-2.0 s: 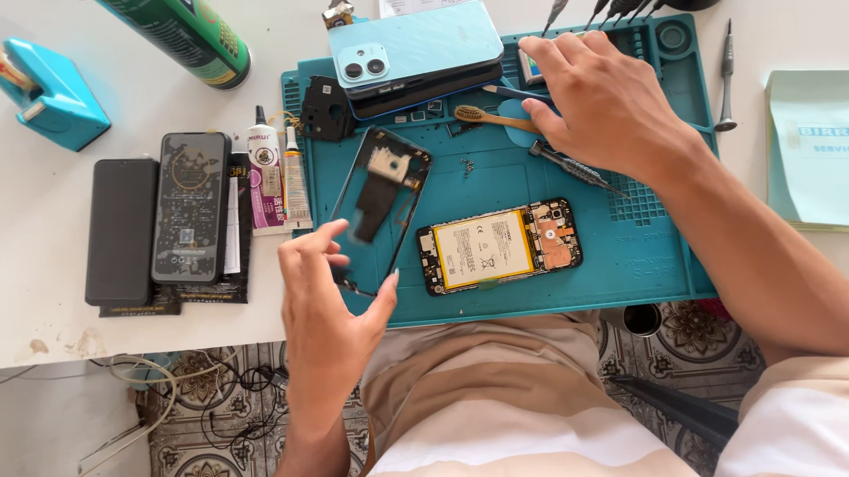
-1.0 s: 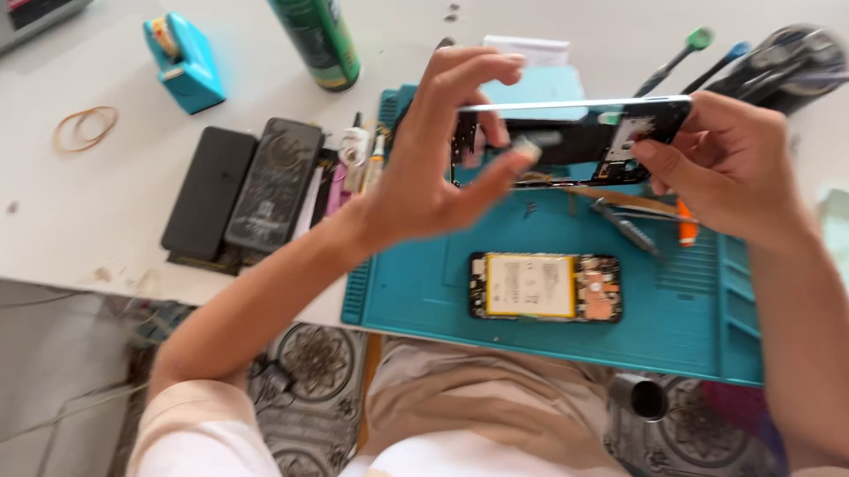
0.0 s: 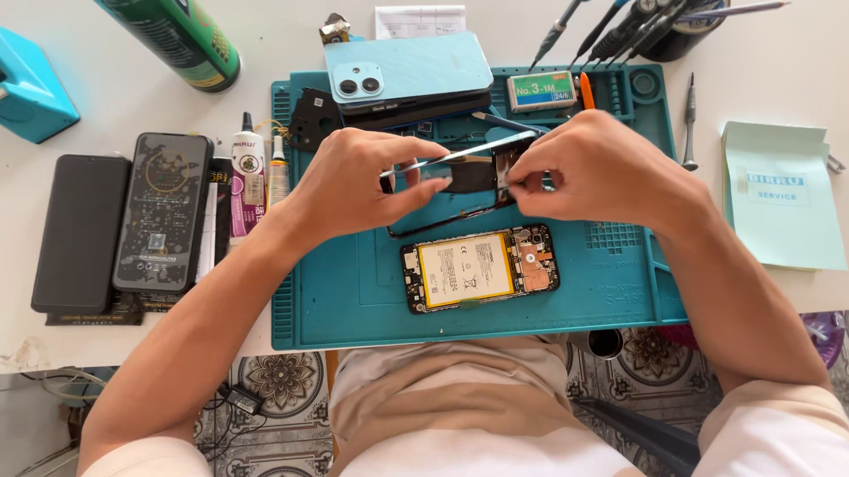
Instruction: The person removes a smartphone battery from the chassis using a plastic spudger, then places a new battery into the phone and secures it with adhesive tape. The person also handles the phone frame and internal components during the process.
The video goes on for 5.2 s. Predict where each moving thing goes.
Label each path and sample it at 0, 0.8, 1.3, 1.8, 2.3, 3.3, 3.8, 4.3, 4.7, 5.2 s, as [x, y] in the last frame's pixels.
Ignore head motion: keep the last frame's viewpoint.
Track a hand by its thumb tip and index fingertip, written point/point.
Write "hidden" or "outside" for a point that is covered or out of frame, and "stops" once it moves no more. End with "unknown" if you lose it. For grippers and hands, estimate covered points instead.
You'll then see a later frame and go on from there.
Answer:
hollow phone frame with light blue edges: [462, 179] [470, 182] [473, 192] [466, 188] stops
left hand: [440, 185]/[442, 157] [448, 223]/[457, 172] [462, 238]/[461, 195] [497, 262]/[487, 227] [497, 267]/[493, 228] [468, 247]/[492, 228] [471, 254]/[501, 239] [501, 270]/[508, 241] stops
right hand: [528, 196]/[515, 182] [500, 222]/[504, 215] [490, 170]/[492, 162] [486, 173]/[492, 168] [481, 177]/[488, 166] [479, 183]/[487, 168] stops

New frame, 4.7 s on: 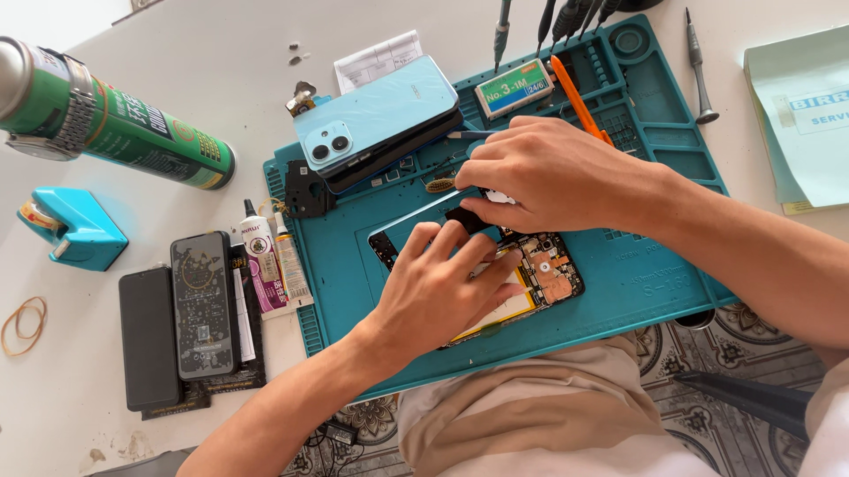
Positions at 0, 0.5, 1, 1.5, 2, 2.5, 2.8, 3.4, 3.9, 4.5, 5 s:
hollow phone frame with light blue edges: [451, 217] [452, 217] [453, 217] [451, 220] [455, 222] [453, 221] [453, 223] [470, 272] [499, 292] stops
left hand: [519, 291]/[514, 256] [515, 291]/[515, 257] [513, 292]/[518, 261] [498, 285]/[515, 250] [505, 279]/[516, 250] [509, 287]/[514, 256] [507, 287]/[524, 253] [413, 336]/[375, 266] [474, 384]/[413, 281] [457, 364]/[420, 282] [467, 365]/[424, 282]
right hand: [474, 210]/[474, 189] [473, 211]/[473, 189] [473, 213]/[475, 190] [469, 214]/[475, 189] [470, 215]/[481, 195] [472, 216]/[475, 195] [471, 217]/[476, 195] [526, 273]/[514, 255] [564, 320]/[545, 303] [559, 322]/[549, 302] [564, 315]/[556, 285]

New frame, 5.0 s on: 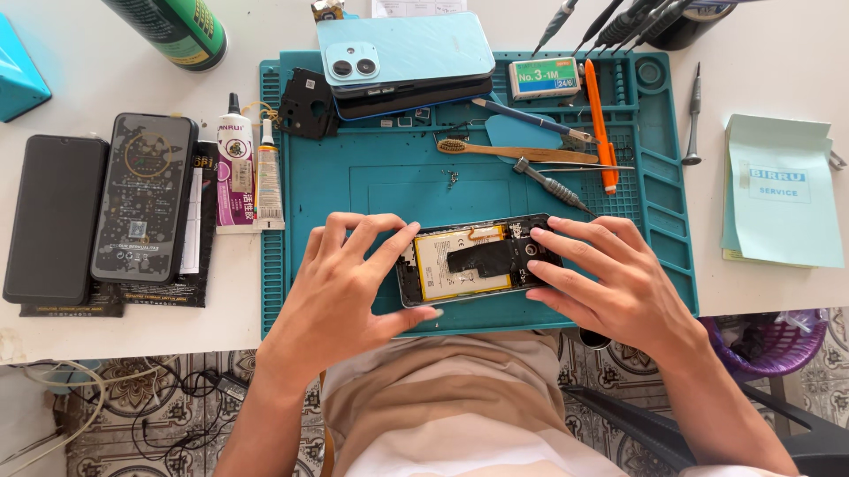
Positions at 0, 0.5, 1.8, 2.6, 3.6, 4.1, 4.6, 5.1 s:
hollow phone frame with light blue edges: [478, 260] [480, 261] [483, 252] [518, 297] [487, 223] [462, 216] [465, 225] [478, 219]
opened phone body with yellow-edged battery: [478, 261] [479, 263] [482, 254] [526, 294] [491, 223] [460, 218] [462, 227] [476, 220]
left hand: [433, 321]/[413, 231] [433, 317]/[413, 232] [387, 279]/[417, 222] [415, 232]/[468, 224] [448, 266]/[457, 240] [440, 261]/[450, 228] [445, 265]/[459, 248] [421, 267]/[463, 238]
right hand: [530, 295]/[534, 265] [537, 296]/[531, 259] [561, 261]/[536, 231] [535, 298]/[555, 251] [549, 246]/[570, 200] [536, 265]/[568, 197] [538, 268]/[570, 208] [560, 250]/[584, 190]

